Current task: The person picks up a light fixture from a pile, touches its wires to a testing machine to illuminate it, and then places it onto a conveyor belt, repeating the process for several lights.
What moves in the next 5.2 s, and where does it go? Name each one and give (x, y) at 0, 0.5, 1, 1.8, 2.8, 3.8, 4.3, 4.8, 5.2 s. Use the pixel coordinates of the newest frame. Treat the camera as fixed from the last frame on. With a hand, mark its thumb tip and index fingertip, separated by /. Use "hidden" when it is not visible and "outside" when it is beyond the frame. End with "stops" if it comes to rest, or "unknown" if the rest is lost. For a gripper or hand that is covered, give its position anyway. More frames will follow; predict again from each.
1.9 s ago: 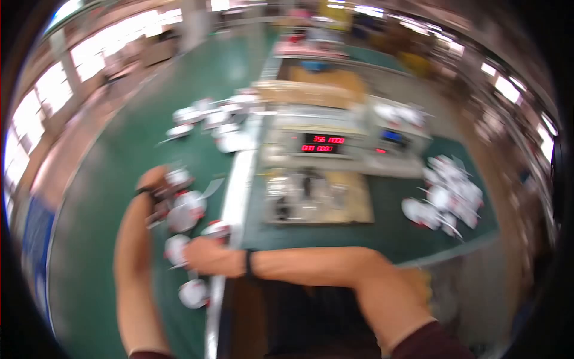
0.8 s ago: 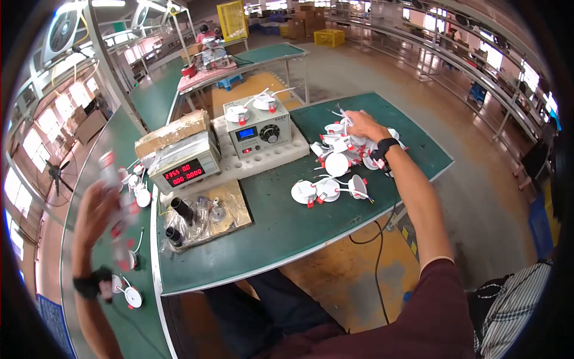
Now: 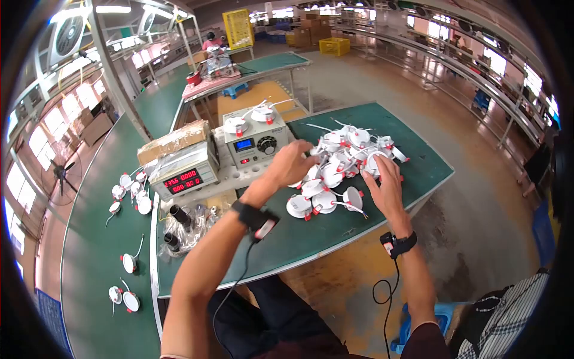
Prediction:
white downlight with red clips: (129, 263) (129, 263) (129, 266) (260, 268) (212, 298) (231, 306) (237, 275) (234, 243) (234, 243)
pair of white downlights: (125, 298) (125, 298) (130, 298) (200, 232) (264, 201) stops
left hand: (318, 160)/(310, 150) (118, 298)/(115, 295) (125, 297)/(127, 302) (202, 264)/(192, 241) (209, 300)/(219, 298) (221, 297)/(224, 282) (247, 278)/(249, 263) (238, 242)/(241, 231) (238, 242)/(242, 231)
right hand: (368, 175)/(377, 157) (232, 294)/(228, 286) (140, 266)/(137, 259) (253, 286)/(247, 283) (236, 297)/(236, 297) (219, 272)/(217, 275) (217, 238)/(223, 246) (217, 218)/(222, 222) (219, 219)/(223, 223)

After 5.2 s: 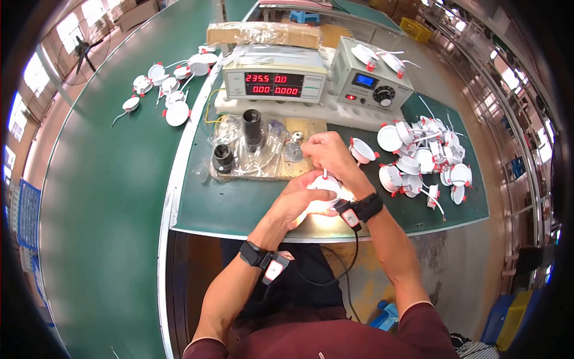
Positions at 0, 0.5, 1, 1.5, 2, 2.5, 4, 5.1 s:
white downlight with red clips: (324, 192) (324, 192) (325, 192) (325, 193) (324, 193) (324, 194) hidden (121, 345)
white downlight with red clips: (177, 113) (177, 113) (177, 113) (177, 113) (177, 113) (177, 113) hidden (299, 316)
left hand: (334, 194)/(337, 179) (335, 195)/(336, 179) (337, 194)/(337, 181) (335, 194)/(337, 182) (333, 197)/(337, 183) (336, 196)/(337, 179) (154, 134)/(155, 130) (278, 279)/(309, 264)
right hand: (305, 150)/(309, 158) (305, 151)/(309, 158) (305, 150)/(311, 159) (305, 150)/(310, 158) (305, 151)/(310, 159) (305, 151)/(309, 159) (302, 207)/(308, 214) (312, 255)/(297, 256)

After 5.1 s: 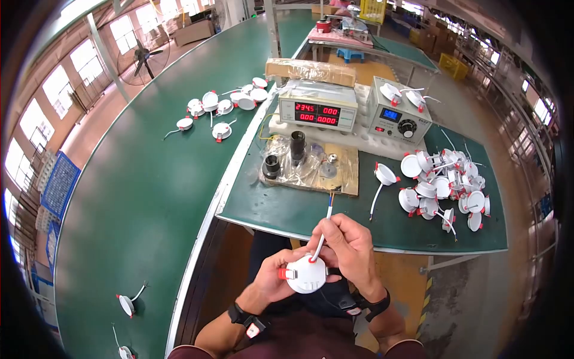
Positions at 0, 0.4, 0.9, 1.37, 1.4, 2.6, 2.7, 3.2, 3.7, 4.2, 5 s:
white downlight with red clips: (306, 274) (320, 279) (317, 255) (339, 226) (339, 221) (343, 203) (344, 204) (333, 205) (143, 296) stops
white downlight with red clips: (184, 124) (184, 124) (184, 124) (184, 124) (184, 124) (184, 124) (184, 124) (184, 124) (184, 124) (178, 127) (259, 232)
left hand: (296, 252)/(323, 246) (301, 213)/(306, 214) (318, 238)/(321, 225) (349, 232)/(352, 221) (349, 228)/(352, 217) (352, 205)/(355, 197) (352, 205)/(355, 197) (339, 201)/(341, 199) (150, 221)/(144, 221) (189, 135)/(183, 128) (242, 226)/(259, 221)
right hand: (325, 227)/(314, 230) (317, 242)/(311, 245) (332, 209)/(325, 214) (338, 181)/(335, 190) (337, 177)/(335, 186) (337, 168)/(337, 173) (336, 168)/(337, 174) (334, 164)/(335, 175) (318, 194)/(319, 205) (312, 219)/(312, 225) (256, 263)/(236, 252)

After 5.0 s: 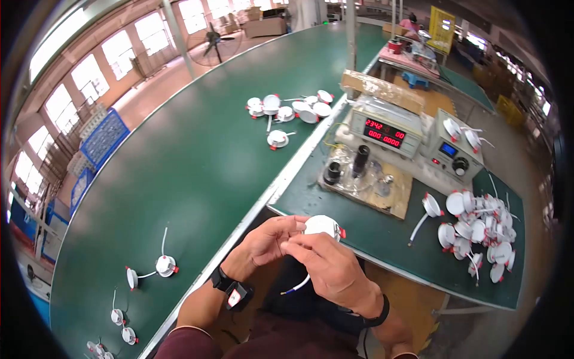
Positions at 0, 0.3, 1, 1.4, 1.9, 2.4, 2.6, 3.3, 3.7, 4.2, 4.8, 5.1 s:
white downlight with red clips: (321, 230) (347, 256) (333, 261) (335, 288) (349, 276) (374, 266) (386, 231) (389, 217) (391, 216) (312, 206) hidden hidden
left hand: (298, 222)/(314, 221) (331, 241)/(340, 242) (311, 222)/(315, 230) (326, 228)/(330, 229) (339, 236)/(340, 236) (374, 271)/(386, 251) (389, 235)/(396, 218) (391, 219)/(398, 207) (394, 220)/(400, 207) (317, 203)/(321, 200) (260, 162)/(255, 145) (287, 148)/(289, 142)
right hand: (306, 259)/(292, 244) (318, 275)/(313, 263) (325, 242)/(325, 238) (336, 239)/(335, 236) (356, 230)/(347, 237) (381, 215)/(377, 227) (391, 196)/(390, 206) (390, 186)/(390, 195) (391, 186)/(391, 195) (376, 194)/(373, 206) (363, 220)/(360, 224) (362, 220)/(361, 223)

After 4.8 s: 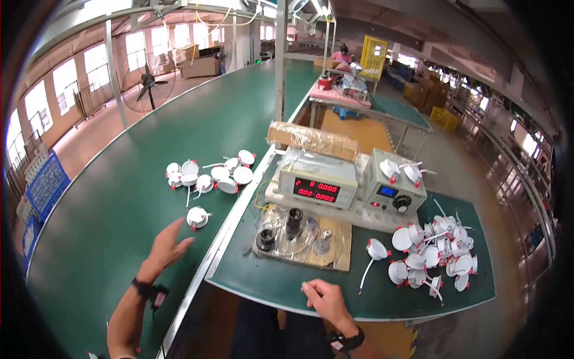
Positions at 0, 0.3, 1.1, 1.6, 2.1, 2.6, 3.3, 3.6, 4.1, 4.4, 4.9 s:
white downlight with red clips: (196, 216) (210, 213) (275, 336) (286, 342) (303, 345) (313, 344) (328, 320) (333, 294) (336, 275) stops
left hand: (189, 240)/(181, 222) (215, 217)/(216, 209) (281, 335)/(283, 328) (261, 301)/(267, 293) (284, 307)/(281, 306) (294, 313)/(296, 302) (326, 325)/(341, 309) (339, 298)/(344, 284) (342, 274)/(346, 262) (343, 275)/(346, 264) (344, 276)/(348, 267)
right hand: (305, 287)/(304, 290) (305, 287)/(305, 288) (265, 323)/(266, 317) (285, 325)/(281, 319) (293, 313)/(289, 309) (318, 295)/(310, 306) (326, 270)/(321, 278) (329, 254)/(328, 261) (329, 243)/(333, 250) stops

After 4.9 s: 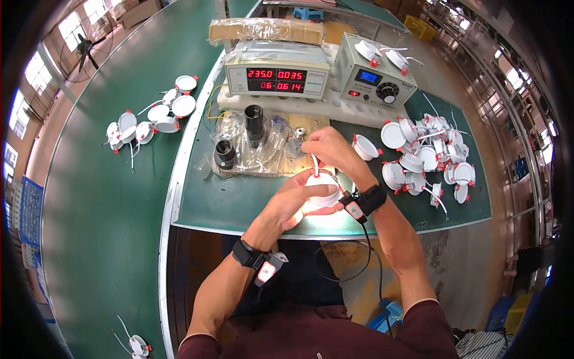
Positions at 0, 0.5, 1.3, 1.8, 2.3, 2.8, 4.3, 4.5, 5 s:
white downlight with red clips: (321, 189) (322, 190) (137, 301) hidden hidden hidden (125, 338) stops
white downlight with red clips: (112, 130) (112, 130) (112, 130) (112, 130) (109, 131) (111, 181) (305, 350) (296, 333) (288, 316)
white downlight with red clips: (116, 140) (116, 140) (116, 140) (116, 140) (119, 139) (126, 186) (129, 230) stops
left hand: (333, 190)/(335, 176) (331, 192)/(334, 177) (132, 279)/(130, 284) (116, 164)/(99, 143) (126, 144)/(119, 132) (127, 176)/(126, 169) (261, 293)/(261, 289) (262, 289)/(265, 286) (239, 255)/(241, 257)

